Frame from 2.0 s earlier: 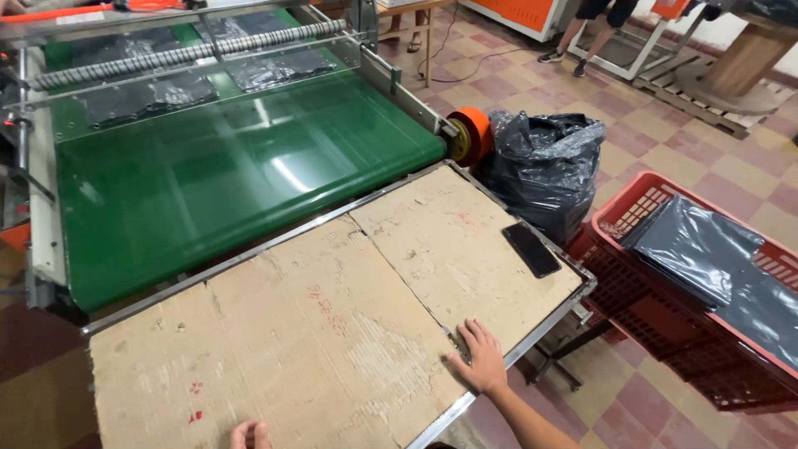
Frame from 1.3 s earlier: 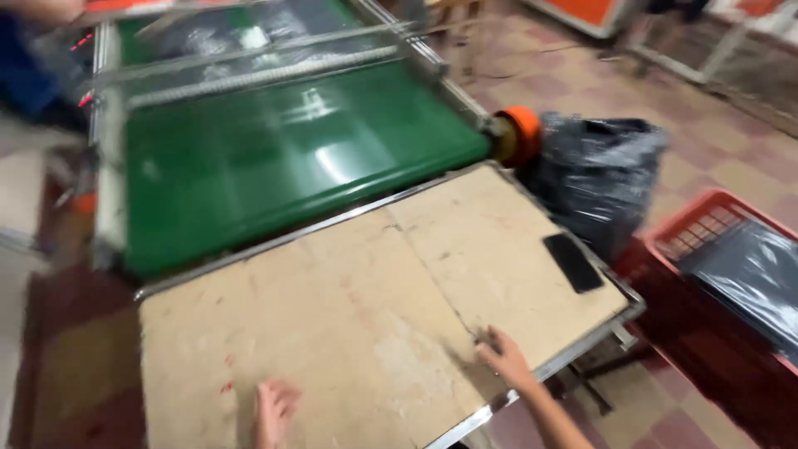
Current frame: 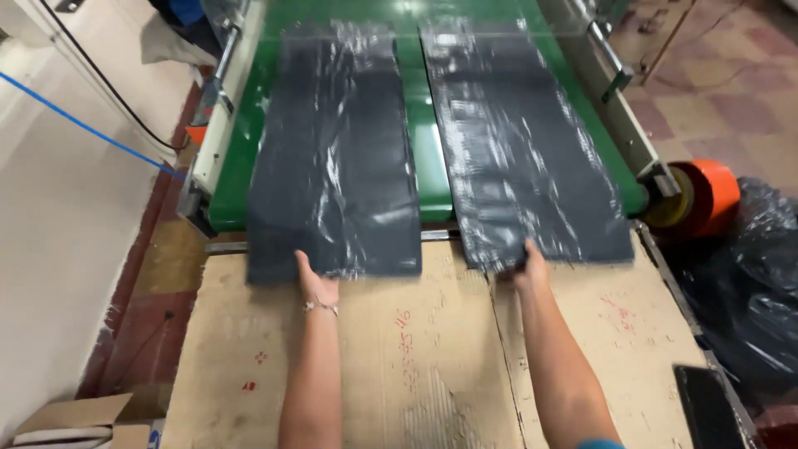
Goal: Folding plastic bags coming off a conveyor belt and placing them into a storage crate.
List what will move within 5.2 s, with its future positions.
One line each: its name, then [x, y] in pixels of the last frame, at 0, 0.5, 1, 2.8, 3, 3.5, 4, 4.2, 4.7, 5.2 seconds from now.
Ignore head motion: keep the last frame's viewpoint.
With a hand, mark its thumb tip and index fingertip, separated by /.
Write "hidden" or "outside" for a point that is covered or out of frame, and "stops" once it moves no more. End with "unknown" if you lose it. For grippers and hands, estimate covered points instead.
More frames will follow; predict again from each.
black plastic bag stack: [337, 156] hidden outside [318, 413] [318, 413] [318, 413] [339, 371] [332, 366] [337, 414] [328, 429]
black plastic bag stack: [524, 150] [542, 287] stops
left hand: [295, 243]/[312, 257] outside [254, 362]/[253, 343] [356, 387]/[322, 266] outside outside [328, 384]/[333, 369] [263, 342]/[314, 349] [243, 373]/[241, 363] [309, 439]/[283, 394]
right hand: [532, 230]/[526, 238] [455, 447]/[490, 402] [445, 417]/[450, 408] outside outside [412, 244]/[414, 203] [385, 283]/[395, 246] [375, 288]/[381, 279] outside/[412, 437] [356, 400]/[366, 357]

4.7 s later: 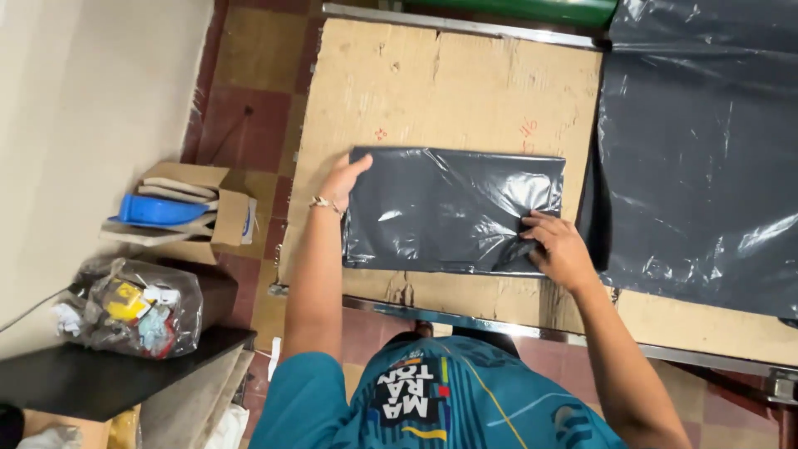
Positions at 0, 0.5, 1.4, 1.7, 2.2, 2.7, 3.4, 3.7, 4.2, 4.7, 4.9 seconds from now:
black plastic bag stack: [451, 210] [449, 216] [470, 234] [442, 235] stops
black plastic bag stack: [704, 143] [704, 143] [704, 143] [704, 143] [719, 127] [753, 132] [792, 294] outside [625, 196] [646, 195] [645, 198]
left hand: [364, 158]/[359, 151] [432, 220]/[411, 179] [415, 212]/[409, 208] [416, 218]/[399, 188] [613, 275]/[598, 235] [607, 297]/[593, 238] [680, 399]/[689, 406] outside/[718, 408] [552, 144]/[532, 147] [597, 154]/[585, 134] [628, 173]/[625, 172]
right hand: [527, 254]/[525, 240] [475, 201]/[494, 164] [494, 276]/[482, 279] [613, 279]/[615, 272] [781, 189]/outside [795, 248]/outside outside outside [727, 154]/[728, 153] [722, 143]/[745, 136] [728, 112]/[742, 106]

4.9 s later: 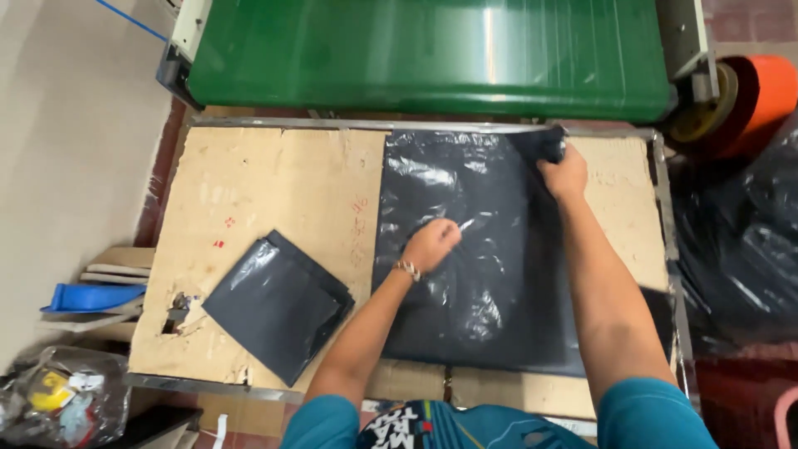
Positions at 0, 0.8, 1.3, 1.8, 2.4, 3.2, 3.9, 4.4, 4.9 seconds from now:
black plastic bag stack: [277, 306] [277, 306] [277, 306] [277, 306] [277, 306] [284, 301] [279, 308] outside outside
black plastic bag stack: [480, 249] [485, 301] [487, 301] [527, 326] [541, 322] [284, 296] [283, 304] outside outside
left hand: [450, 229]/[452, 227] [396, 242]/[379, 229] [411, 365]/[407, 354] [499, 258]/[486, 275] [514, 276]/[513, 264] [239, 273]/[224, 268] [277, 261]/[270, 241] outside/[558, 378] outside
right hand: [538, 164]/[552, 158] [586, 355]/[578, 347] [439, 382]/[440, 335] [524, 388]/[511, 387] [548, 368]/[536, 364] [310, 328]/[315, 320] [278, 329]/[296, 284] outside outside

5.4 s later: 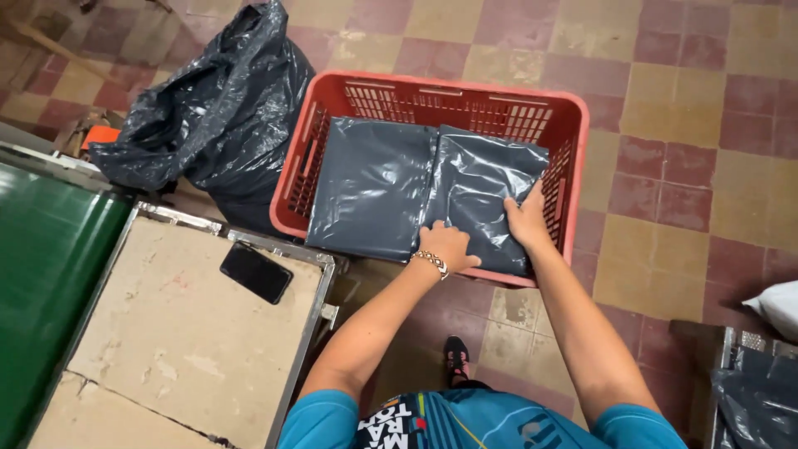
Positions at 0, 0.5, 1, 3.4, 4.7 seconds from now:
right hand: [504, 196]/[538, 176] [440, 169]/[449, 127] [436, 167]/[445, 135] [148, 448]/[150, 444] [96, 299]/[113, 299]

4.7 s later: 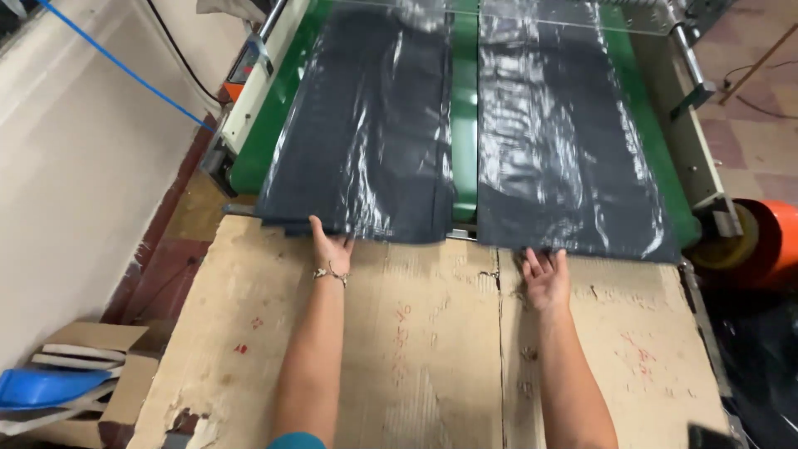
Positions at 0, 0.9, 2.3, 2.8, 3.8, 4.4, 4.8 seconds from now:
black plastic bag stack: [368, 118] [326, 330] [304, 347] outside [316, 350] [318, 359] [311, 364]
left hand: [311, 215]/[332, 220] outside outside outside [239, 448]/outside outside outside/[242, 436]
right hand: [563, 250]/[550, 253] [427, 436]/[449, 416] [395, 427]/[395, 399] outside [443, 428]/[453, 423] outside/[447, 447] outside/[423, 434]

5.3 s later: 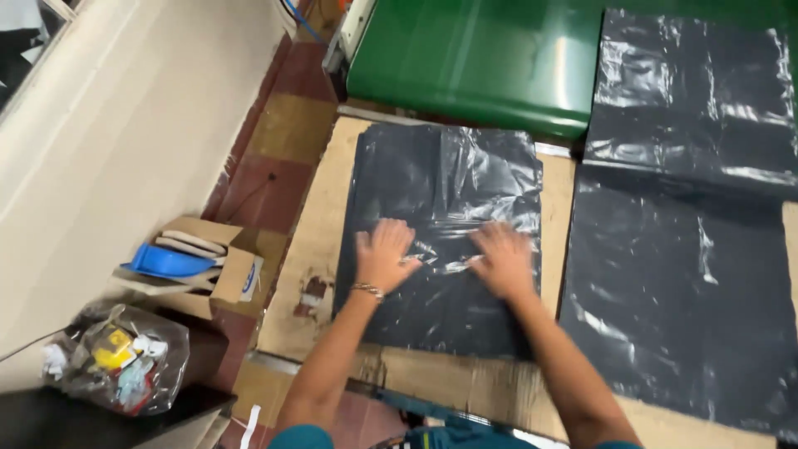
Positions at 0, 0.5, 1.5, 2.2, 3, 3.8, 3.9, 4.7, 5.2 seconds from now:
black plastic bag stack: [443, 237] [441, 245] [437, 301] [438, 298] [411, 318] [390, 318] stops
black plastic bag stack: [686, 218] [686, 218] [686, 218] [686, 218] [686, 218] [661, 231] [670, 228] [723, 261] [676, 383]
left hand: [424, 271]/[415, 241] [449, 239]/[444, 220] [389, 253]/[373, 236] [368, 350]/[371, 337] [367, 292]/[356, 282] [609, 353]/[586, 316] [602, 365]/[580, 339] [567, 384]/[575, 376] [619, 420]/[627, 406]
right hand: [469, 264]/[473, 240] [499, 178]/[516, 169] [475, 355]/[481, 303] [396, 367]/[410, 309] [519, 372]/[512, 364] [743, 319]/[774, 316] [750, 330]/[785, 317] outside outside

